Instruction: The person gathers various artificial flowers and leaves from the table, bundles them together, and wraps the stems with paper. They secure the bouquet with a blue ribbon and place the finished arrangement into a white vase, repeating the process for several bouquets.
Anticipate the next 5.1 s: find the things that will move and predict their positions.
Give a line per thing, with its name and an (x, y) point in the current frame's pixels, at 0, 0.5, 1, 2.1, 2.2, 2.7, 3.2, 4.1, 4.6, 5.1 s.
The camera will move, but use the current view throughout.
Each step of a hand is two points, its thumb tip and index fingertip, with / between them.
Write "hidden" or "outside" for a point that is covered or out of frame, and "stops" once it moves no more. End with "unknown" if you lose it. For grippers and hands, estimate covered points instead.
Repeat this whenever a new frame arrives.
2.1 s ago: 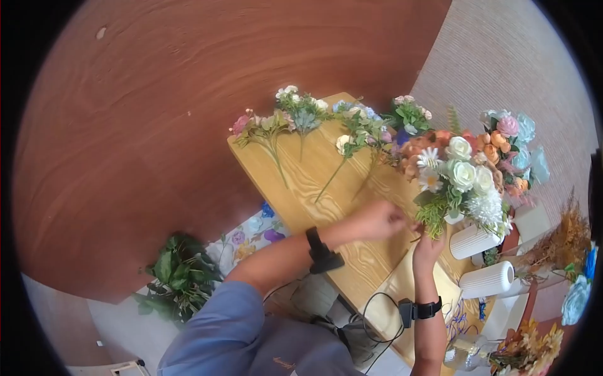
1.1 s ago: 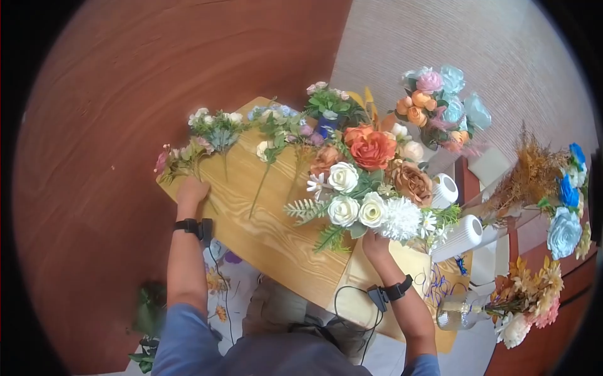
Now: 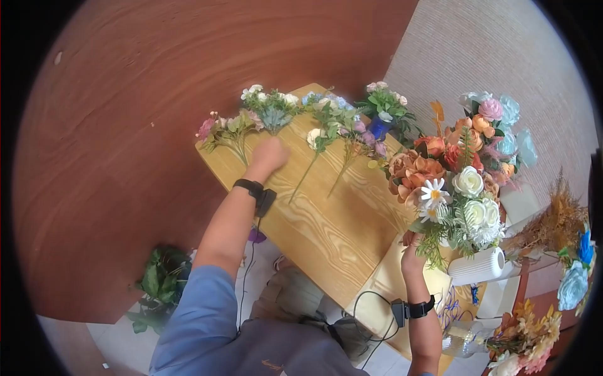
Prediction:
mixed white and orange flower bouquet: (448, 188) (448, 190) (450, 188) (454, 198) (457, 195) (453, 171) (422, 139) (426, 134) (420, 139) (372, 121)
blue flower bunch: (330, 111) (330, 111) (330, 111) (338, 95) (338, 88) (344, 42) outside (401, 111) (396, 97) (414, 116)
cream rose sprig: (318, 147) (325, 120) (297, 112) (302, 132) stops
left hand: (285, 153)/(277, 156) (308, 157)/(304, 161) (295, 141)/(291, 140) (334, 129)/(335, 131) (336, 127)/(338, 129) (338, 111)/(341, 112) (336, 138)/(340, 136) (382, 213)/(382, 211) (389, 217)/(395, 221) (380, 208)/(382, 214)
right hand: (419, 231)/(414, 228) (415, 231)/(413, 226) (420, 231)/(416, 230) (424, 234)/(413, 243) (425, 233)/(414, 243) (426, 225)/(416, 228) (404, 196)/(399, 205) (389, 174)/(385, 182) (387, 173)/(381, 181) (390, 174)/(376, 173)

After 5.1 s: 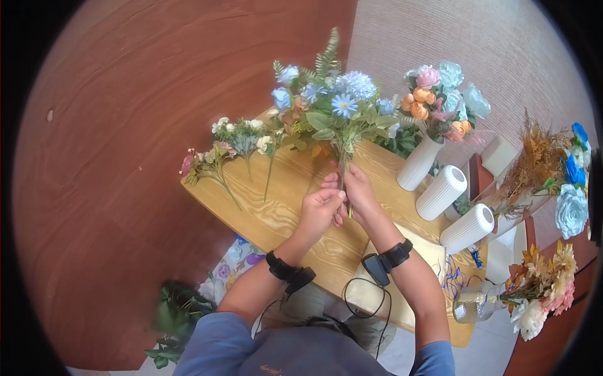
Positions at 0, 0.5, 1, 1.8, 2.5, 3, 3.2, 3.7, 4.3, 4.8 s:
mixed white and orange flower bouquet: (316, 122) (313, 136) (327, 127) (345, 146) (339, 144) (318, 121) (332, 133) (360, 151) (352, 161) (348, 163)
blue flower bunch: (339, 105) (335, 110) (344, 102) (344, 202) (356, 189) (281, 131) (302, 135) (338, 153) (332, 162) (329, 164)
short blue ribbon: (439, 272) (439, 272) (439, 272) (439, 272) (439, 272) (439, 272) (439, 272) (439, 272) (439, 272) (450, 231)
left hand: (341, 193)/(346, 199) (344, 194)/(349, 200) (347, 185)/(350, 179) (358, 187)/(361, 193) (355, 184)/(355, 194) (330, 145)/(326, 166) (348, 161)/(339, 176) (375, 184)/(370, 192) (369, 189)/(356, 201) (368, 188)/(357, 198)
right hand: (343, 162)/(333, 165) (346, 166)/(336, 169) (361, 163)/(352, 168) (342, 215)/(339, 198) (340, 209)/(339, 201) (383, 200)/(383, 199) (412, 205)/(413, 205) (449, 256)/(452, 255) (444, 258)/(445, 251) (452, 225)/(452, 226)

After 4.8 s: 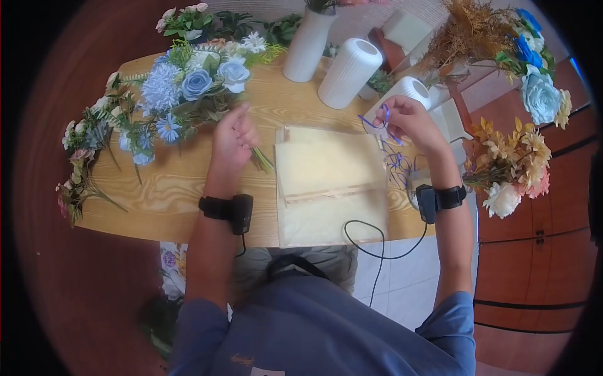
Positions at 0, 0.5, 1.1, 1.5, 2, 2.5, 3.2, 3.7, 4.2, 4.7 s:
blue flower bunch: (177, 102) (180, 101) (178, 99) (178, 99) (178, 99) (178, 99) (179, 100) (181, 104) (187, 112) (182, 120)
short blue ribbon: (382, 122) (339, 144) stops
long blue ribbon: (399, 164) (399, 164) (399, 164) (396, 160) (412, 141) (417, 136) (407, 111) (332, 90) (273, 129) (260, 135)
right hand: (382, 113)/(382, 114) (379, 132)/(379, 127) (413, 164)/(415, 164) (402, 175)/(405, 173) (440, 132)/(438, 134) (460, 123)/(453, 126) (449, 114)/(442, 116) (364, 95)/(358, 95) (284, 107)/(283, 109) (264, 141)/(264, 144)

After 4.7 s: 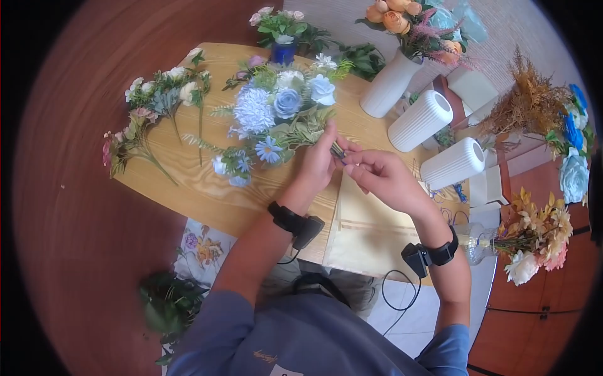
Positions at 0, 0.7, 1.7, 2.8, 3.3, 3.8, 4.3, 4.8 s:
mixed white and orange flower bouquet: (292, 103) (284, 104) (287, 111) (311, 66) (319, 58) (326, 55) (301, 65) (311, 73)
blue flower bunch: (270, 120) (267, 121) (267, 132) (286, 72) (296, 63) (313, 52) (294, 59) (277, 92)
long blue ribbon: (344, 160) (342, 178) (344, 152) (349, 134) (354, 139) (363, 144) (340, 169) (353, 164)
left hand: (327, 120)/(342, 142) (325, 118)/(343, 136) (331, 122)/(347, 138) (353, 140)/(353, 136) (337, 139)/(346, 146) (347, 139)/(353, 146) (357, 138)/(359, 144) (332, 173)/(325, 169)
right hand: (352, 168)/(348, 170) (350, 200)/(357, 202) (346, 152)/(364, 124) (363, 122)/(354, 126) (371, 125)/(366, 144) (379, 130)/(372, 151) (370, 140)/(359, 158) (370, 137)/(361, 147)

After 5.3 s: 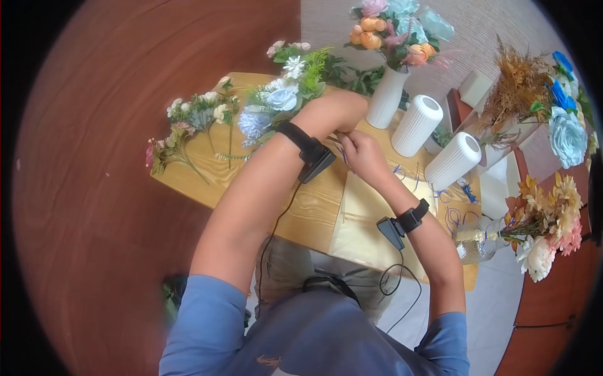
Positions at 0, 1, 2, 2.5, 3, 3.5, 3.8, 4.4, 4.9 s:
mixed white and orange flower bouquet: (287, 94) (323, 76) (312, 75) (315, 74) (300, 83) (316, 86) (310, 87) (314, 90) (317, 91)
blue flower bunch: (264, 113) (309, 78) (307, 66) (311, 66) (299, 72) (300, 86) (292, 95) (293, 100) (298, 102)
long blue ribbon: (341, 146) (360, 126) (338, 137) (341, 132) (349, 135) (354, 134) (352, 135) (358, 128) (353, 131)
left hand: (344, 122)/(348, 120) (348, 124)/(343, 124) (322, 135)/(317, 146) (331, 131)/(327, 141) (344, 134)/(345, 139) (334, 145)/(330, 140) (348, 128)/(347, 121) (357, 128)/(355, 131) (350, 131)/(352, 131)
right hand: (342, 137)/(343, 139) (361, 124)/(361, 133) (352, 123)/(342, 129) (352, 126)/(348, 135) (342, 137)/(345, 148) (346, 136)/(351, 138) (346, 140)/(351, 136) (349, 143)/(354, 138) (353, 144)/(358, 139)

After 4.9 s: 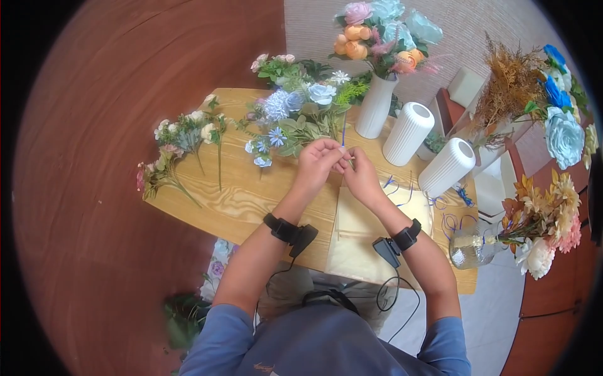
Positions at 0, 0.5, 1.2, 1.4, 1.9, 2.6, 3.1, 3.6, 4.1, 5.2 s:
mixed white and orange flower bouquet: (303, 108) (301, 103) (313, 97) (294, 102) (278, 112) (273, 120) (278, 122) (260, 122) stops
blue flower bunch: (285, 120) (290, 101) (305, 93) (281, 102) (261, 120) (252, 132) (256, 132) (239, 144) stops
long blue ribbon: (343, 148) (335, 153) (340, 153) (339, 149) (327, 155) (321, 164) (325, 169) (330, 153) (325, 155) (322, 154)
left hand: (340, 149)/(341, 148) (320, 149)/(321, 149) (312, 156)/(314, 154) (326, 152)/(331, 153) (317, 144)/(322, 152) (315, 154)/(312, 170) (318, 161)/(319, 173) (318, 146)/(322, 159) (314, 149)/(318, 158) (309, 155)/(306, 166)
right hand: (343, 161)/(348, 155) (341, 152)/(343, 158) (348, 144)/(349, 150) (334, 149)/(336, 154) (321, 157)/(324, 157) (328, 157)/(329, 170) (328, 156)/(332, 163) (327, 150)/(328, 156) (316, 162)/(320, 172) (336, 134)/(342, 153)

